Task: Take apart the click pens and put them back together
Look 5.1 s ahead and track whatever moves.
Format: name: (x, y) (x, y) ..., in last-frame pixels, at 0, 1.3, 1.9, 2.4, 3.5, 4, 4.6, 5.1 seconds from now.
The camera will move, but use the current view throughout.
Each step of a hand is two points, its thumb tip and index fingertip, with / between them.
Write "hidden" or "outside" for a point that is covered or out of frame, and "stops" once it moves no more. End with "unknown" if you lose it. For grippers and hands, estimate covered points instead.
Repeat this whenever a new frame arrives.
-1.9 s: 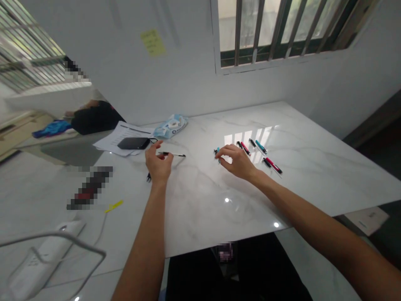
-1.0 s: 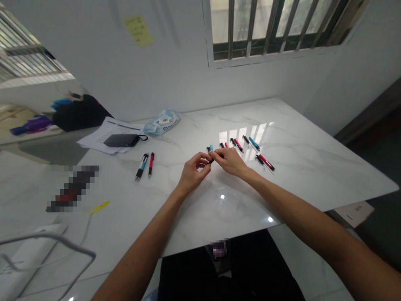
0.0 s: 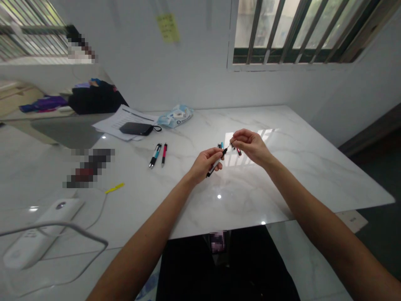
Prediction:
white click pen barrel: (214, 166) (219, 164) (221, 161) (221, 161) (220, 166) (224, 169) (219, 165) (218, 162)
black pen grip section: (224, 152) hidden (223, 146) (224, 147) (220, 153) (223, 155) (237, 121) (255, 162)
left hand: (225, 153)/(224, 154) (225, 159)/(221, 152) (225, 157)/(219, 148) (226, 157)/(219, 147) (225, 161)/(221, 149) (227, 164)/(224, 152) (224, 160)/(221, 149) (221, 156)/(218, 146)
right hand: (233, 144)/(234, 137) (214, 144)/(230, 152) (219, 151)/(219, 150) (220, 152)/(219, 140) (218, 158)/(223, 148) unknown

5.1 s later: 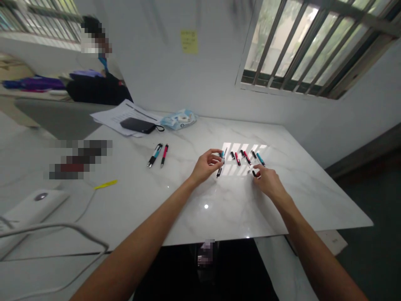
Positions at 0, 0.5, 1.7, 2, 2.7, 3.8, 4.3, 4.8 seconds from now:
white click pen barrel: (220, 169) (221, 169) (204, 159) (201, 164) (216, 163) (216, 171) (222, 173) (233, 170)
red click pen barrel: (165, 154) (165, 154) (165, 154) (165, 154) (165, 154) (206, 147) (197, 154) (169, 154)
black pen grip section: (163, 161) (163, 161) (163, 161) (163, 161) (163, 161) (193, 142) (205, 143) (167, 161)
small metal pen tip: hidden hidden hidden hidden hidden (186, 140) (211, 138) hidden
thin pen ink refill: hidden (220, 152) (218, 161) (245, 159) (253, 173) hidden hidden hidden
left hand: (224, 164)/(222, 153) (224, 162)/(219, 153) (218, 154)/(214, 156) (212, 150)/(211, 151) (228, 163)/(226, 167) (223, 164)/(228, 164) (228, 165)/(225, 162) (230, 164)/(224, 163)
right hand: (257, 177)/(252, 168) (221, 164)/(222, 160) (217, 164)/(215, 163) (244, 162)/(243, 163) (253, 179)/(251, 177) (253, 174)/(250, 170) (254, 178)/(250, 175) (239, 176)/(241, 174)

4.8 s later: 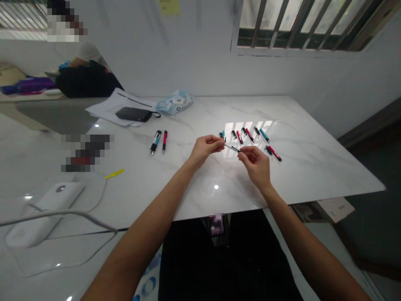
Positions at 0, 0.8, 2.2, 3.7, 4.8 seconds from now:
white click pen barrel: (232, 148) (253, 139) (263, 154) hidden (266, 154)
left hand: (228, 142)/(222, 142) (232, 152)/(231, 147) (252, 156)/(254, 155) (168, 140)/(172, 135) (195, 134)/(182, 109)
right hand: (239, 153)/(240, 151) (258, 145)/(262, 145) (263, 158)/(263, 161) (245, 151)/(245, 155) (210, 151)/(211, 121)

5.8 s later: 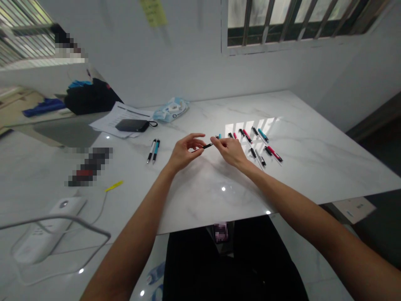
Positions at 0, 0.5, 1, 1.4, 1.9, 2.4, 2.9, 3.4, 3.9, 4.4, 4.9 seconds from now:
red click pen barrel: (198, 149) (205, 148) (205, 152) (205, 159) (203, 152) (216, 157) (217, 165) (218, 162) stops
black pen grip section: (207, 145) (214, 143) (212, 145) (212, 147) (213, 144) (228, 151) (228, 147) (222, 145) stops
small metal pen tip: hidden hidden hidden (222, 128) (232, 152) hidden hidden hidden hidden hidden hidden
left hand: (205, 151)/(205, 136) (217, 148)/(216, 144) (217, 150)/(214, 145) (212, 146)/(216, 155) (215, 151)/(213, 147) (227, 157)/(221, 157) (226, 157)/(222, 155) (223, 154)/(221, 152) stops
right hand: (210, 137)/(224, 152) (216, 136)/(226, 145) (212, 136)/(222, 144) (222, 130)/(221, 129) (235, 154)/(232, 157) (218, 159)/(236, 156) (215, 153)/(230, 154) (218, 153)/(215, 142) (219, 153)/(216, 133) (219, 155)/(215, 137) (220, 153)/(215, 138)

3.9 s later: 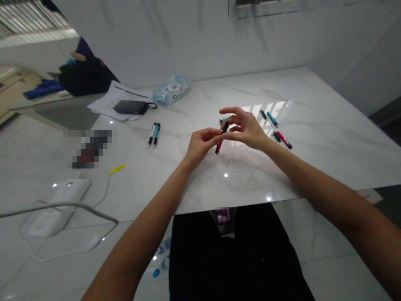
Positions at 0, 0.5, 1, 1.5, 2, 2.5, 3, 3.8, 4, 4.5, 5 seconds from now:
red click pen barrel: (219, 145) (220, 146) (220, 146) (220, 146) (221, 147) (218, 146) (218, 146) (214, 137) (212, 136) (205, 135) (203, 135)
black pen grip section: (226, 128) (226, 128) (225, 127) (227, 122) (247, 103) (245, 135) (242, 138) (245, 141) stops
thin pen ink refill: hidden hidden hidden hidden (228, 128) (225, 128) (226, 125) (227, 120) (231, 114) (221, 131) (238, 121)
left hand: (226, 136)/(223, 136) (227, 137)/(223, 137) (227, 137)/(223, 137) (227, 138)/(223, 137) (228, 139)/(224, 138) (227, 137)/(222, 137) (226, 137)/(221, 137) (223, 137)/(221, 134) (215, 133)/(216, 131) (223, 133)/(217, 133) (215, 130)/(214, 134)
right hand: (222, 137)/(219, 114) (221, 139)/(218, 119) (223, 136)/(218, 120) (225, 133)/(221, 114) (241, 112)/(243, 94) (242, 144)/(241, 137) (242, 146)/(241, 134) (225, 121)/(224, 122) (227, 117)/(225, 117) (220, 137)/(216, 138) (240, 126)/(235, 124)

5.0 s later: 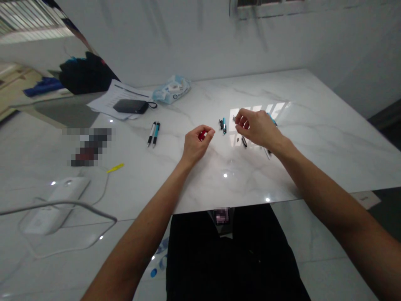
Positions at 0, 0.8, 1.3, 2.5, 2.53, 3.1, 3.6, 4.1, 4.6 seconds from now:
red click pen barrel: (202, 135) (226, 139) hidden (218, 132) (218, 132) (222, 120) (240, 114) (239, 98) (242, 91)
thin pen ink refill: (237, 122) (251, 151) stops
left hand: (215, 131)/(214, 135) (239, 141)/(232, 145) (240, 145)/(241, 144) (222, 110)/(229, 111) (222, 109)/(229, 110) (218, 108)/(222, 108) (237, 123)/(235, 123) (232, 125)/(231, 126) (230, 129)/(233, 127)
right hand: (239, 127)/(234, 125) (250, 140)/(247, 142) (250, 141)/(247, 142) (224, 138)/(233, 134) (223, 139)/(232, 135) (226, 130)/(231, 127) (235, 107)/(238, 98) (242, 97)/(245, 94) (237, 104)/(241, 100)

